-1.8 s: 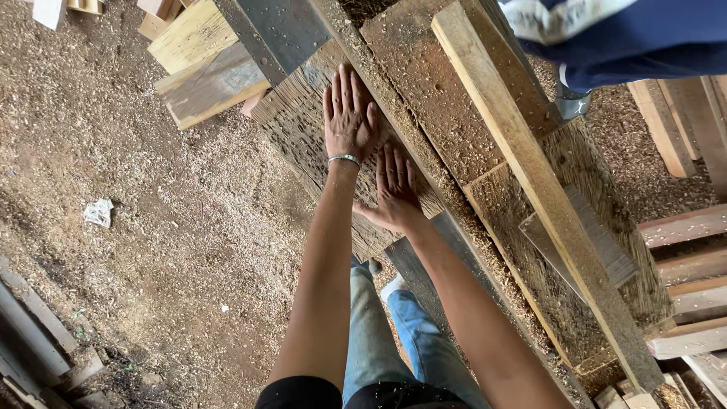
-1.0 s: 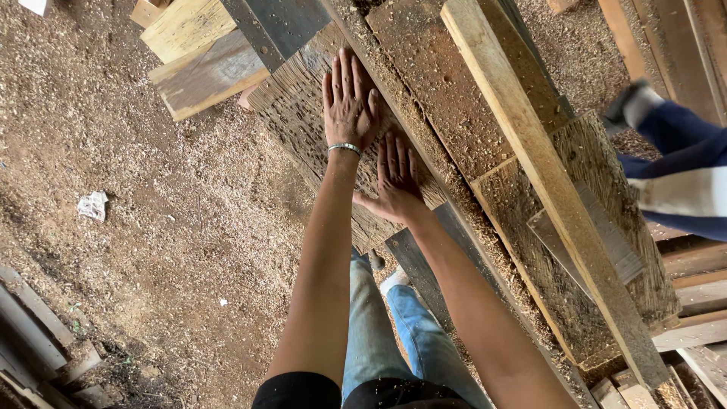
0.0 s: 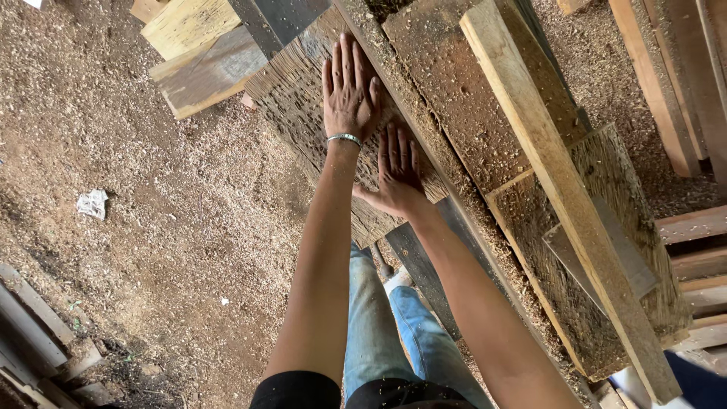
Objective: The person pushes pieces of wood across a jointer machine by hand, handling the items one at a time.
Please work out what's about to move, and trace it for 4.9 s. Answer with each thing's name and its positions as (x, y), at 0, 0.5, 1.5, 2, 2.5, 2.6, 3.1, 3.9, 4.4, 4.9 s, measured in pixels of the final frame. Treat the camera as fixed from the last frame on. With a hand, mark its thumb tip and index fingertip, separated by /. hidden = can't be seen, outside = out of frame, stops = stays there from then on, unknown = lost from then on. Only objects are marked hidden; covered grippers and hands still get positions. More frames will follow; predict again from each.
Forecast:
rough weathered wooden board: (343, 130) (339, 115) (332, 95) (324, 91) (321, 93) (322, 83) (360, 83) (349, 41) (422, 241) (534, 315)
left hand: (374, 76)/(352, 40) (371, 63)/(350, 27) (350, 62)/(349, 13) (331, 78)/(349, 26) (285, 66)/(253, 43) (282, 101)/(266, 97) (395, 106)/(379, 109) (309, 288)/(313, 281) (339, 267)/(336, 232) (462, 380)/(449, 343)
right hand: (350, 188)/(384, 132) (346, 177)/(382, 120) (337, 161)/(375, 101) (330, 153)/(371, 92) (333, 129)/(365, 73) (351, 131)/(373, 82) (398, 228)/(445, 172) (415, 100)/(448, 103) (526, 329)/(525, 314) outside

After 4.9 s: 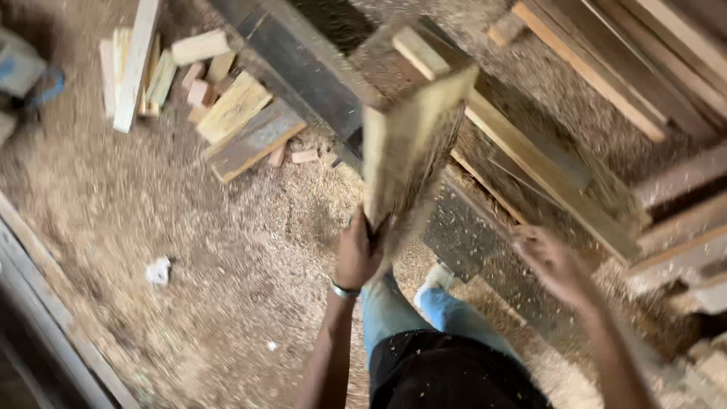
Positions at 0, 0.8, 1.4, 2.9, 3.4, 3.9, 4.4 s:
rough weathered wooden board: (411, 159) (454, 269) (434, 213) (456, 237) (446, 241) (430, 227) (415, 209)
left hand: (386, 220)/(375, 204) (444, 301)/(465, 294) (387, 220)/(402, 203) (407, 251)/(434, 229) (454, 249)/(435, 216) (455, 221)/(425, 193) (438, 201)/(405, 173)
right hand: (518, 246)/(510, 235) (531, 305)/(531, 301) (447, 238)/(460, 224) (559, 268)/(516, 272) (491, 288)/(491, 295) (483, 291)/(487, 302) (473, 242)/(478, 265)

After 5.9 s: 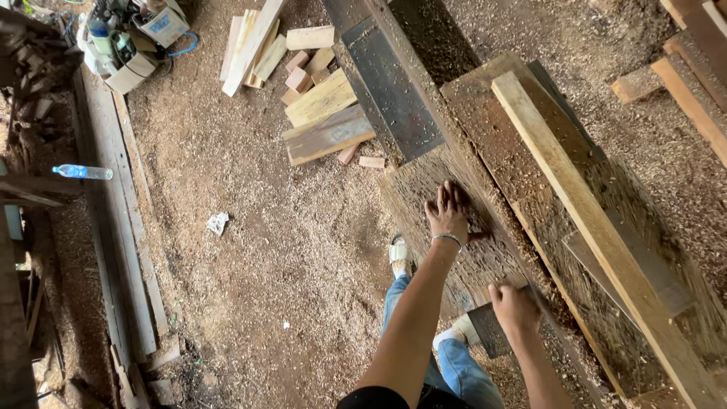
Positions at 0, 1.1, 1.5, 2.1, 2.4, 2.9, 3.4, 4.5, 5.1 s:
rough weathered wooden board: (452, 227) (448, 221) (443, 212) (434, 190) (428, 163) (421, 154) (421, 151) (424, 150) (420, 130)
left hand: (487, 237)/(462, 190) (479, 224)/(454, 171) (469, 218)/(445, 163) (464, 198)/(440, 147) (457, 173)/(436, 128) (446, 162)/(426, 121) (449, 158)/(426, 111) (451, 152)/(426, 110) (453, 143)/(428, 99)
right hand: (490, 282)/(497, 295) (451, 267)/(484, 231) (443, 258)/(474, 223) (417, 241)/(468, 207) (411, 218)/(463, 182) (405, 198)/(455, 168) (408, 193)/(454, 167) (414, 188)/(455, 160) (414, 180)/(450, 150)

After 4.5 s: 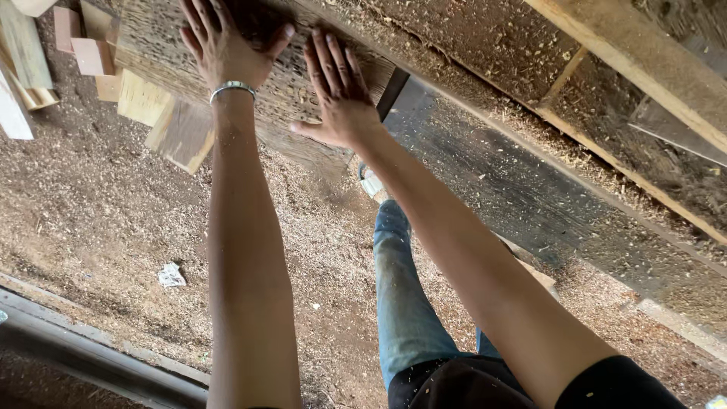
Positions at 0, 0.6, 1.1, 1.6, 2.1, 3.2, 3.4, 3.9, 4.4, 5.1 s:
rough weathered wooden board: (256, 62) (220, 34) (213, 41) (303, 113) (484, 177) (494, 188) (475, 181) (456, 148) (433, 144) (389, 119)
left hand: (296, 36)/outside (286, 19)/outside (262, 143)/(277, 162) (361, 206)/(363, 202) (549, 278)/(518, 267) (546, 169)/(483, 117) (531, 152)/(467, 102) (509, 135)/(441, 74) (494, 120)/(420, 68) (440, 86)/(364, 40)
right hand: (288, 131)/(309, 45) (278, 123)/(290, 35) (442, 305)/(439, 266) (565, 301)/(554, 270) (585, 213)/(527, 212) (552, 265)/(540, 276) (581, 239)/(570, 256) (553, 182)/(553, 198) (547, 180)/(540, 187) (512, 161)/(507, 166)

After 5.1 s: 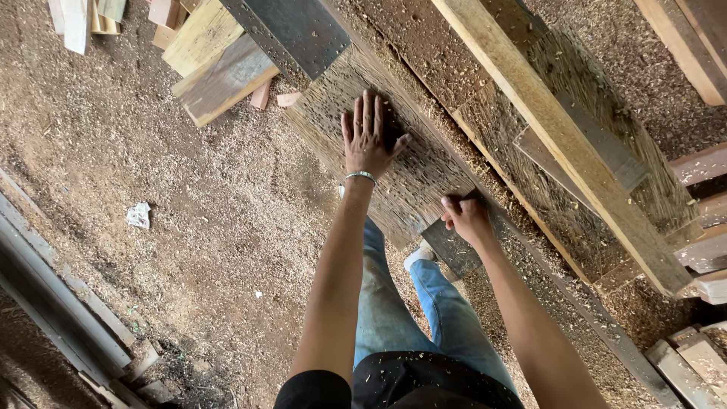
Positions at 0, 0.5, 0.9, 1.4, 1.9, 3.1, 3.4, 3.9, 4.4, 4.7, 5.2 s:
rough weathered wooden board: (378, 145) (364, 129) (360, 126) (356, 122) (350, 118) (342, 112) (340, 110) (338, 108) (337, 108) (338, 111) (336, 103)
left hand: (412, 135)/(377, 96) (399, 119)/(362, 82) (395, 116)/(359, 79) (390, 112)/(354, 76) (385, 109)/(349, 73) (384, 133)/(342, 67) (382, 131)/(339, 66) (381, 130)/(338, 64) (380, 129)/(336, 62) (381, 132)/(339, 65) (382, 120)/(337, 51)
right hand: (446, 198)/(445, 203) (435, 183)/(434, 189) (432, 182)/(432, 187) (425, 179)/(427, 181) (421, 178)/(421, 182) (412, 171)/(412, 176) (411, 169)/(411, 176) (409, 168)/(409, 179) (409, 170)/(411, 179) (409, 174)/(411, 184) (407, 163)/(412, 171)

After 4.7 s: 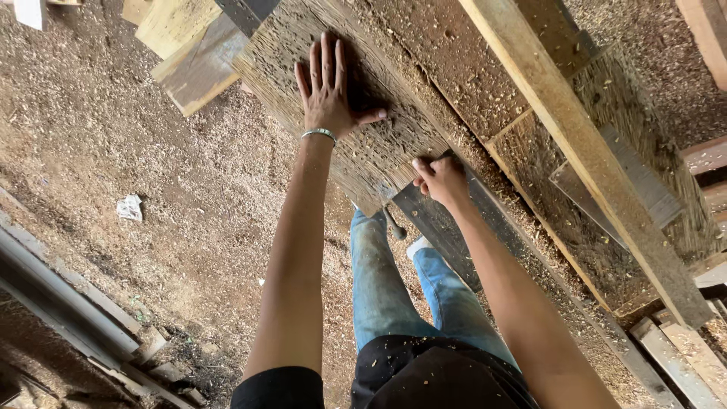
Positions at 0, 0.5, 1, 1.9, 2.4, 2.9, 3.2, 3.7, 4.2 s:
rough weathered wooden board: (337, 97) (336, 90) (334, 101) (321, 68) (316, 64) (311, 56) (324, 64) (314, 43) outside
left hand: (387, 121)/(336, 43) (388, 108)/(334, 27) (388, 115)/(336, 41) (369, 83)/(319, 9) (367, 77)/(322, 10) (355, 58)/(317, 11) (308, 79)/(252, 63) (365, 139)/(359, 138) (503, 50)/(435, 21)
right hand: (417, 163)/(418, 172) (415, 153)/(420, 159) (369, 167)/(394, 128) (337, 148)/(375, 94) (329, 136)/(371, 81) (319, 126)/(359, 70) (395, 228)/(394, 208) (507, 312)/(498, 298) (512, 269)/(503, 256)

